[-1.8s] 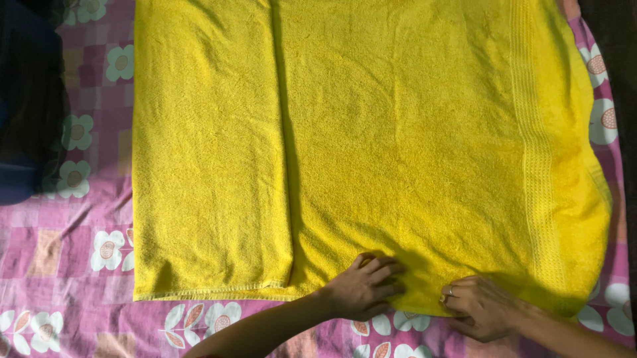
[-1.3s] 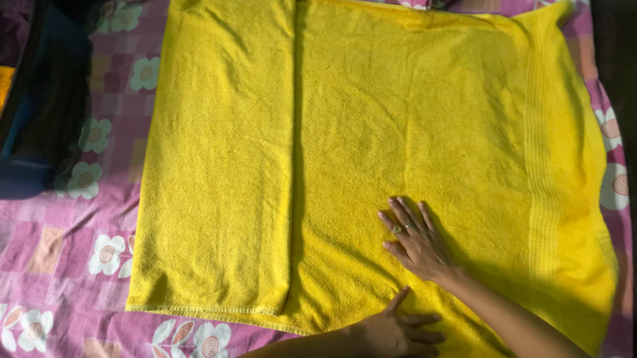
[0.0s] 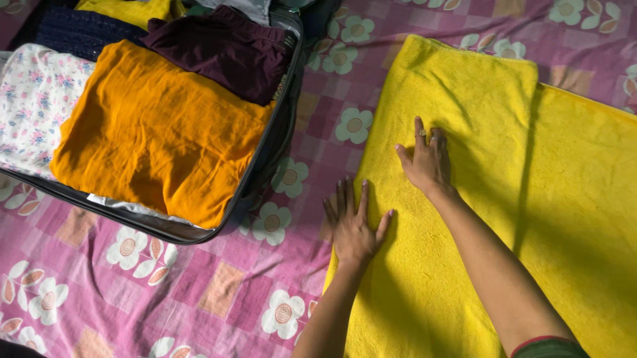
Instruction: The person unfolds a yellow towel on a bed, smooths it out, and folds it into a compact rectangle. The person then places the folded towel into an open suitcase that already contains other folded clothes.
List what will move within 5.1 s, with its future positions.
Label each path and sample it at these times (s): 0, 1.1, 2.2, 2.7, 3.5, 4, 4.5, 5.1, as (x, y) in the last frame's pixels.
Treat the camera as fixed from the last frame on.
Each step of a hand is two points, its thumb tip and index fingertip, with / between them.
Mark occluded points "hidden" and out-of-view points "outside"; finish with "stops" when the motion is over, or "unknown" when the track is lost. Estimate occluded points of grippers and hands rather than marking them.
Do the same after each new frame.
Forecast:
yellow towel: (508, 224) (596, 268) outside (627, 281) (474, 258) (467, 279) (480, 282) (496, 277)
left hand: (392, 213)/(363, 180) (519, 321)/(501, 271) (551, 322)/(548, 291) (513, 341)/(477, 313) (345, 278)/(330, 261) (332, 321)/(299, 263) (320, 341)/(288, 280) (325, 348)/(313, 297)
right hand: (398, 149)/(420, 122) (537, 140)/(565, 107) (565, 194)/(585, 176) (528, 162)/(545, 156) (400, 126)/(406, 122) (399, 225)/(410, 189) (410, 313)/(414, 269) outside

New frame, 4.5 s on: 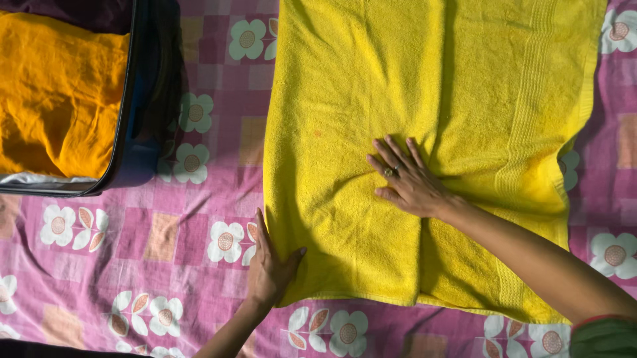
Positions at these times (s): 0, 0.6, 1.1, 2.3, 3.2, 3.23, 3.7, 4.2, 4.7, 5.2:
yellow towel: (428, 139) (448, 136) (419, 126) (442, 88) (472, 75) (470, 75) (460, 83) (437, 81) (441, 105) (409, 99)
left hand: (304, 251)/(253, 209) (311, 254)/(286, 218) (388, 248)/(416, 212) (480, 63)/(461, 33) (504, 6)/outside (504, 7)/outside (489, 15)/outside (610, 134)/(586, 78) (601, 176)/(600, 135) (450, 128)/(460, 106)
right hand: (377, 195)/(368, 155) (414, 290)/(394, 274) (484, 231)/(495, 210) (535, 84)/(552, 50) outside outside outside outside outside outside

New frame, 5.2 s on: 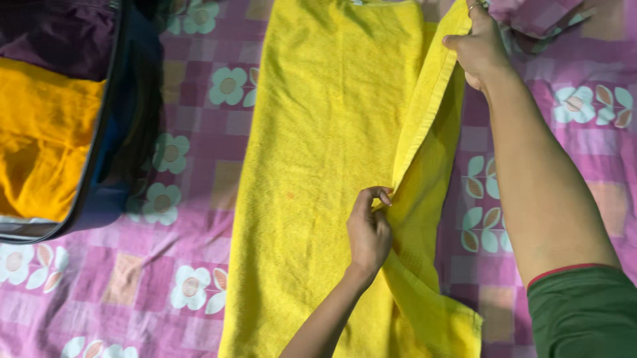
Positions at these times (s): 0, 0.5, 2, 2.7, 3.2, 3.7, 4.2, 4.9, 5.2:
yellow towel: (343, 174) (333, 192) (320, 196) (333, 178) (348, 135) (339, 115) (321, 119) (314, 150) (317, 135)
left hand: (375, 217)/(384, 197) (257, 238)/(248, 211) (277, 306)/(286, 291) (288, 271)/(284, 247) (301, 81)/(278, 63) outside (290, 24)/(270, 16) (311, 52)/(292, 10) (288, 102)/(261, 63)
right hand: (444, 41)/outside (295, 82)/(311, 32) (321, 331)/(331, 302) (320, 255)/(313, 235) (376, 84)/(379, 63) (392, 7)/outside (385, 43)/(404, 39) (354, 82)/(377, 68) (330, 141)/(350, 104)

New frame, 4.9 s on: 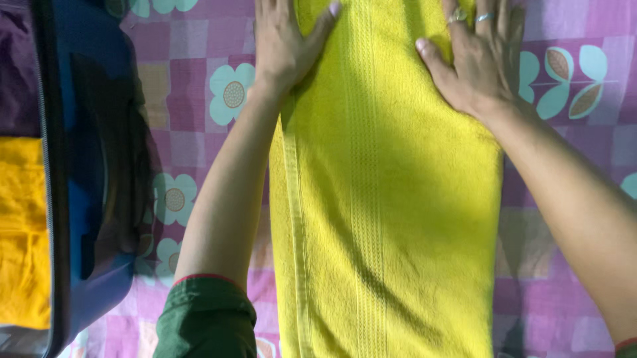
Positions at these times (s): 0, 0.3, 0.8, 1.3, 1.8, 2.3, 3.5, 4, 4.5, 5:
yellow towel: (386, 164) (392, 148) (390, 134) (422, 125) (398, 133) (394, 122) (406, 45) (418, 24) (402, 29) (391, 46)
left hand: (336, 22)/outside (333, 115)/(280, 75) (356, 221)/(307, 186) (371, 258)/(339, 245) (346, 330)/(368, 314) (346, 307)/(360, 288) (300, 79)/(289, 86) (377, 102)/(359, 53) (375, 102)/(343, 64) (282, 158)/(310, 117)
right hand: (423, 47)/(451, 7) (412, 149)/(425, 84) (438, 252)/(432, 197) outside/(464, 304) (539, 303)/(488, 310) (521, 266)/(484, 268) (527, 54)/(523, 53) (471, 102)/(480, 49) (442, 74)/(449, 18) (570, 38)/(482, 51)

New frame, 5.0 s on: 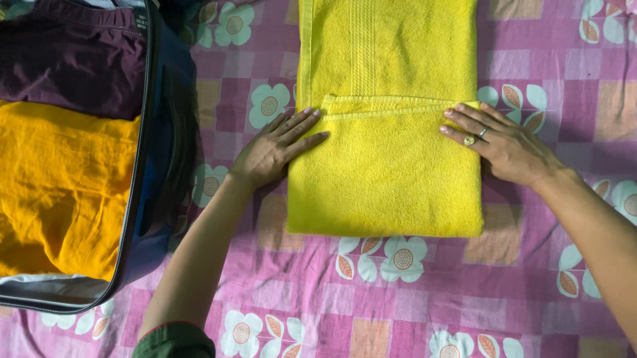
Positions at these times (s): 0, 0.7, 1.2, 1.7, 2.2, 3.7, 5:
yellow towel: (386, 109) (374, 160) (383, 108) (386, 95) (385, 100) (388, 161) (377, 171)
left hand: (301, 156)/(327, 134) (317, 208)/(319, 198) (305, 118)/(298, 123) (305, 105)/(292, 84) (372, 89)/(344, 58) (340, 148)/(312, 153) (309, 168)/(291, 149)
right hand: (494, 137)/(441, 129) (442, 202)/(427, 199) (463, 116)/(452, 125) (454, 84)/(483, 63) (389, 84)/(406, 44) (436, 141)/(449, 171) (429, 144)/(444, 144)

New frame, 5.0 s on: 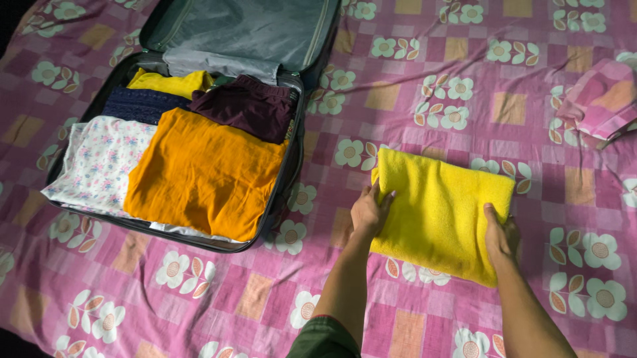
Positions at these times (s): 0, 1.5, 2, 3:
yellow towel: (441, 215) (251, 146) (248, 127) (240, 87)
left hand: (393, 195)/(379, 179) (199, 125)/(181, 112) (232, 97)/(227, 81) (237, 102)/(225, 73)
right hand: (488, 205)/(498, 211) (296, 126)/(324, 133) (262, 105)/(280, 89) (253, 105)/(277, 83)

